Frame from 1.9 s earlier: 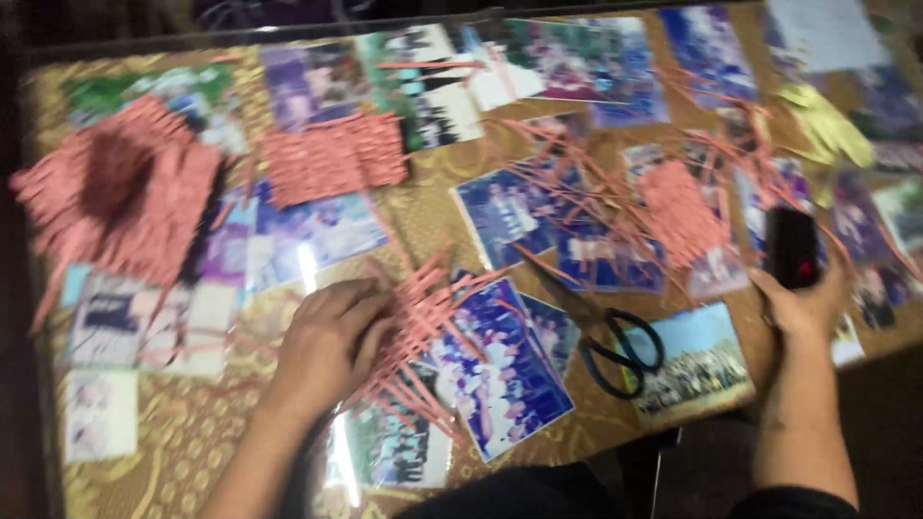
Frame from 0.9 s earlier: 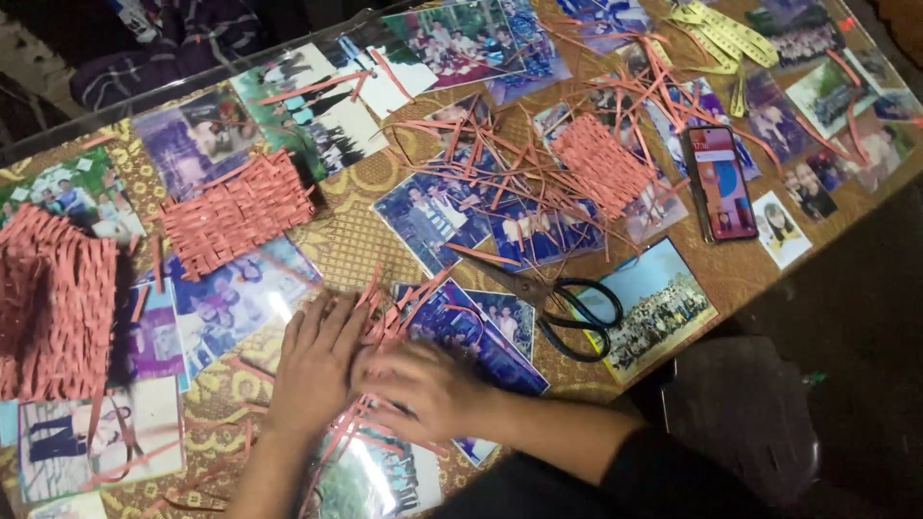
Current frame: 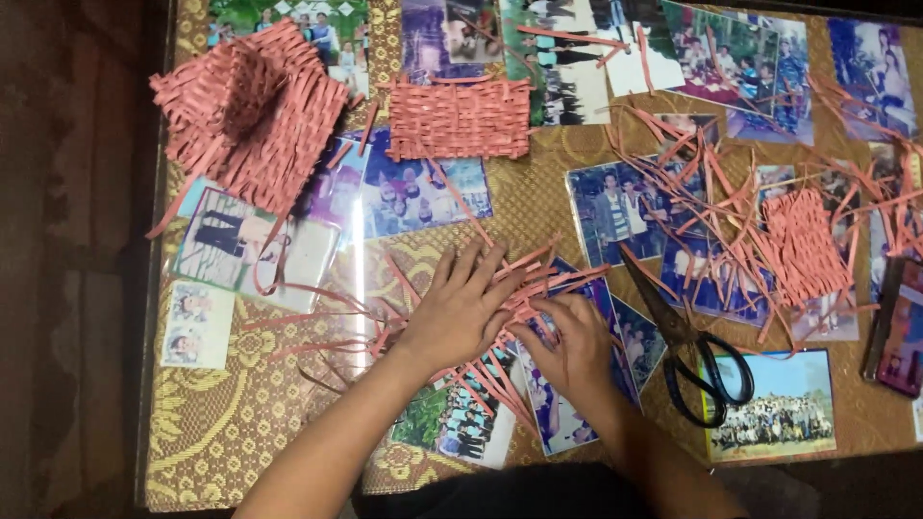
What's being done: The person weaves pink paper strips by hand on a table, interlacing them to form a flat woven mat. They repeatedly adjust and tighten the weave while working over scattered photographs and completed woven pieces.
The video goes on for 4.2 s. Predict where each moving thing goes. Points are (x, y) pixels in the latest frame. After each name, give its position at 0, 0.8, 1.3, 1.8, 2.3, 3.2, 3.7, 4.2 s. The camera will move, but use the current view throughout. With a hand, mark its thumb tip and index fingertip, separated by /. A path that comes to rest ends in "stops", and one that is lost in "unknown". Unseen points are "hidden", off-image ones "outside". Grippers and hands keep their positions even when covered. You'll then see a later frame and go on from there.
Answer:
unfinished pink woven mat with loose strip ends: (487, 320) (497, 316) (482, 311) (481, 338) (488, 350) (504, 364) (490, 405) (517, 391)
left hand: (509, 315)/(521, 273) (508, 300)/(510, 281) (487, 296)/(481, 267) (475, 296)/(458, 294) (477, 312)/(455, 307) (489, 311)/(470, 326) (467, 349)/(445, 380) (520, 353)/(518, 345)
right hand: (511, 329)/(531, 306) (550, 318)/(558, 297) (477, 359)/(492, 306) (506, 375)/(503, 328) (557, 277)/(557, 269) (522, 310)/(534, 300) (499, 344)/(500, 339) (521, 326)/(524, 317)

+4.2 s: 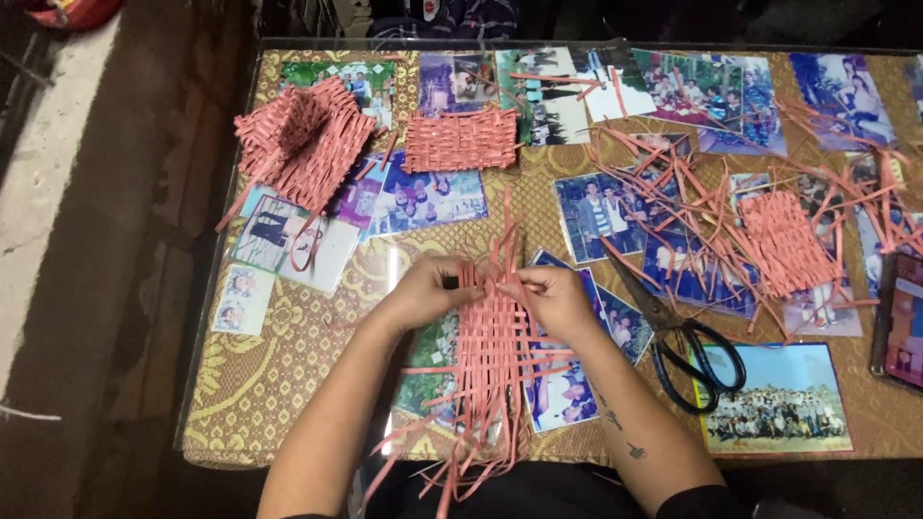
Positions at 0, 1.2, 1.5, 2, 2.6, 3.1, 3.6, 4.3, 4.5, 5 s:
unfinished pink woven mat with loose strip ends: (490, 339) (496, 316) (501, 325) (502, 324) (497, 325) stops
left hand: (486, 295)/(485, 290) (485, 281)/(453, 243) (500, 297)/(476, 274) (490, 294)/(475, 275) (484, 293)/(471, 277) (480, 285)/(470, 279) (478, 286)/(470, 287) (475, 289)/(464, 291) stops
right hand: (498, 289)/(501, 283) (515, 275)/(515, 273) (518, 279)/(517, 280) (520, 276)/(519, 274) (498, 289)/(495, 272) (492, 290)/(497, 270) (489, 292)/(496, 268) (488, 296)/(500, 280) stops

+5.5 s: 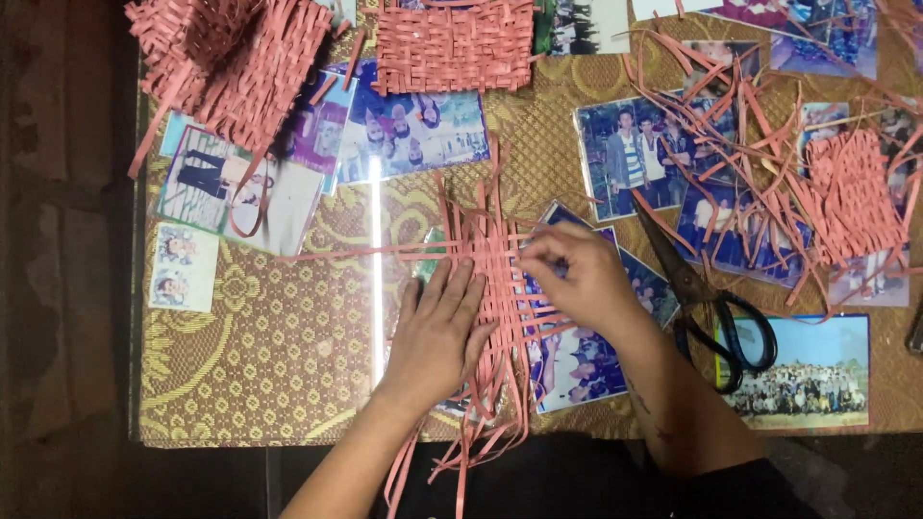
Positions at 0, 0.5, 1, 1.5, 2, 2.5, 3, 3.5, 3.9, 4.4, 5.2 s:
unfinished pink woven mat with loose strip ends: (487, 296) (482, 291) (451, 268) (451, 290) (454, 288) (452, 287) (465, 299) (503, 317) (512, 317) (509, 320) (425, 268)
left hand: (494, 323)/(483, 279) (492, 324)/(479, 280) (468, 290)/(446, 262) (400, 310)/(406, 296) (443, 285)/(435, 264) (416, 305)/(410, 295) (428, 317)/(424, 309) (470, 320)/(469, 310) (473, 321)/(471, 319) (484, 320)/(479, 318) (399, 276)/(392, 262)
right hand: (519, 264)/(523, 257) (517, 286)/(518, 273) (448, 376)/(456, 323) (511, 284)/(517, 255) (560, 254)/(555, 234) (608, 279)/(579, 262) (727, 305)/(631, 270) (591, 286)/(570, 254) (592, 276)/(574, 268) (549, 287)/(552, 277) (477, 349)/(473, 288)

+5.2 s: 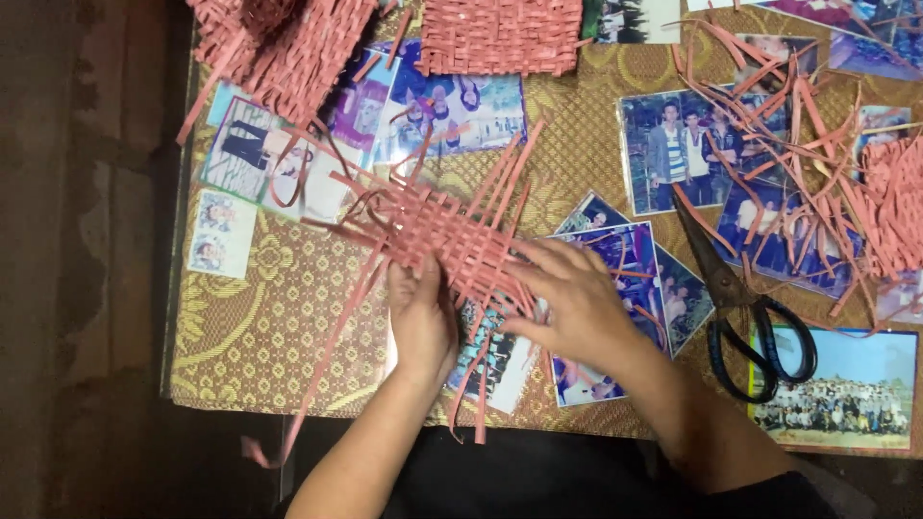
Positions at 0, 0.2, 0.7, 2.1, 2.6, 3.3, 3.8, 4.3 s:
unfinished pink woven mat with loose strip ends: (454, 245) (462, 241) (460, 273) (462, 251) (456, 253) stops
left hand: (429, 250)/(422, 237) (446, 297)/(411, 261) (478, 481)/(481, 458) (442, 246)/(437, 227) (456, 281)/(436, 230) (456, 276)/(433, 228) (459, 279)/(434, 229) (467, 312)/(452, 237)
right hand: (500, 331)/(500, 270) (521, 301)/(508, 262) (509, 293)/(500, 257) (481, 241)/(481, 217) (464, 226)/(462, 223) (454, 214)/(452, 215) (454, 215)/(454, 219) (468, 257)/(459, 247)

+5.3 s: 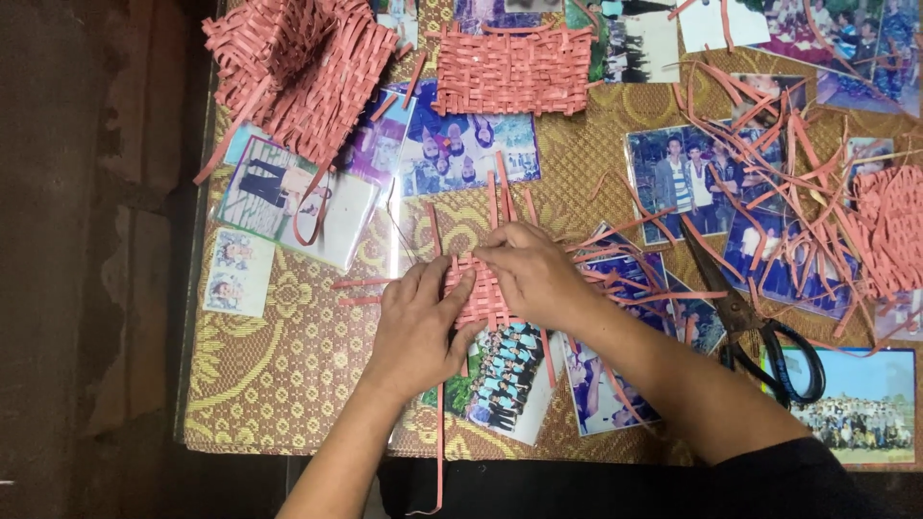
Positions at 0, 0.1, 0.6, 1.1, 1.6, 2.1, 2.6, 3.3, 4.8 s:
unfinished pink woven mat with loose strip ends: (482, 291) (482, 291) (478, 293) (474, 292) (476, 292) (491, 304) (508, 297) (532, 290) (514, 319)
left hand: (484, 325)/(473, 276) (478, 323)/(472, 277) (466, 333)/(462, 276) (464, 326)/(460, 279) (467, 327)/(463, 278) (509, 406)/(505, 373) (488, 356)/(489, 324) (522, 299)/(525, 295) (541, 308)/(488, 316)
right hand: (493, 261)/(476, 256) (500, 265)/(476, 256) (490, 268)/(471, 253) (489, 272)/(469, 255) (485, 274)/(470, 258) (515, 333)/(512, 300) (532, 327)/(524, 309) (541, 343)/(536, 315) (526, 328)/(525, 332)

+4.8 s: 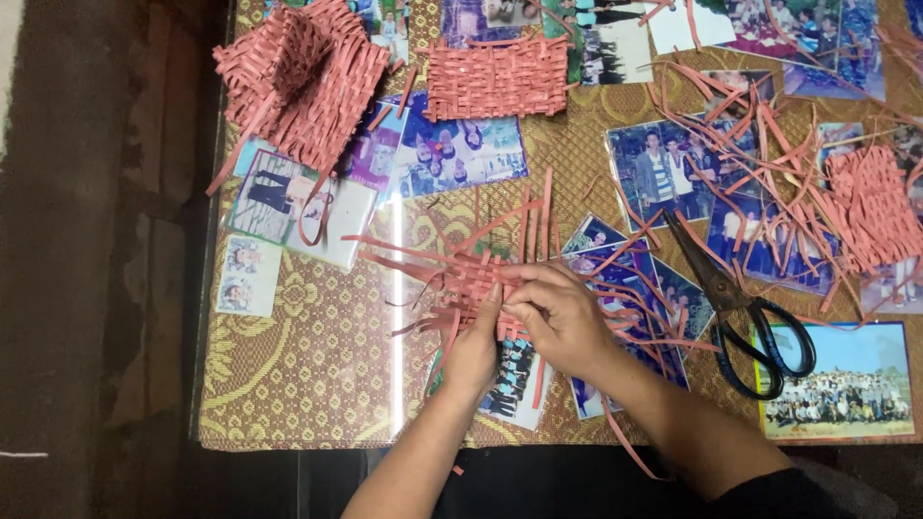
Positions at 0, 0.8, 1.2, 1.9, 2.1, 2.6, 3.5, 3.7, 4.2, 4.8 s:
unfinished pink woven mat with loose strip ends: (498, 296) (497, 298) (519, 305) (537, 283) (530, 295) (521, 305) (470, 269) (478, 269) (485, 277) (486, 295)
left hand: (522, 284)/(477, 300) (500, 305)/(489, 311) (499, 304)/(496, 328) (495, 305)/(501, 282) (492, 321)/(497, 328) (488, 308)/(485, 338) (475, 318)/(475, 295) (504, 332)/(497, 295) (520, 361)/(496, 302) (457, 344)/(464, 325)
right hand: (507, 300)/(507, 304) (507, 282)/(506, 290) (544, 281)/(546, 252) (543, 279)/(571, 268) (555, 300)/(564, 291) (570, 305)/(598, 327) (551, 336)/(538, 293) (544, 309)/(535, 266) (510, 338)/(520, 270) (533, 318)/(526, 284)

